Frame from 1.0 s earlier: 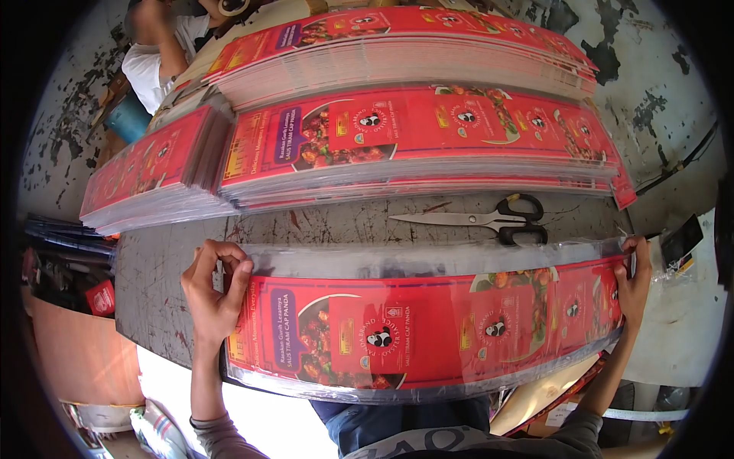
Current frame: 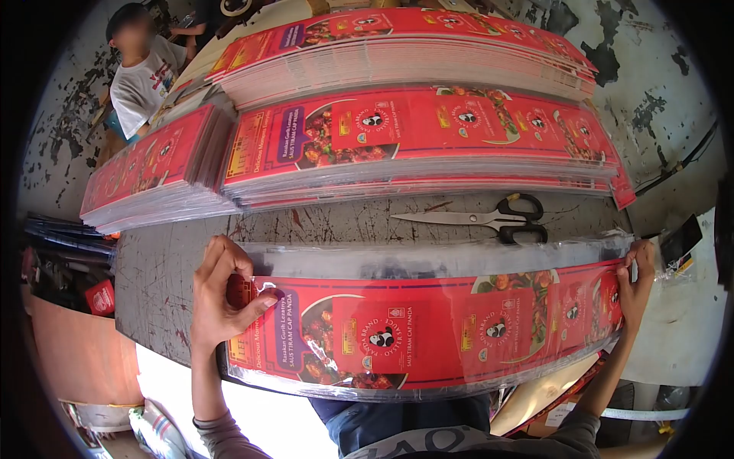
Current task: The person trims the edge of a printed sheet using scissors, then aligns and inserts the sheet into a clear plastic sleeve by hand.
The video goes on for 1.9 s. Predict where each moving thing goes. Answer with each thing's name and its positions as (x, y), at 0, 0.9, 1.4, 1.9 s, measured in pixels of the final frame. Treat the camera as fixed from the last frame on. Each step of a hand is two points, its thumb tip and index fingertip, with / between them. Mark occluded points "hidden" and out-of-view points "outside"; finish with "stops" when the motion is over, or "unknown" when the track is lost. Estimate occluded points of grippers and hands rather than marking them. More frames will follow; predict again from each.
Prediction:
left hand: (281, 302)/(244, 280) (273, 296)/(240, 283) (271, 290)/(242, 283) (271, 284)/(242, 280)

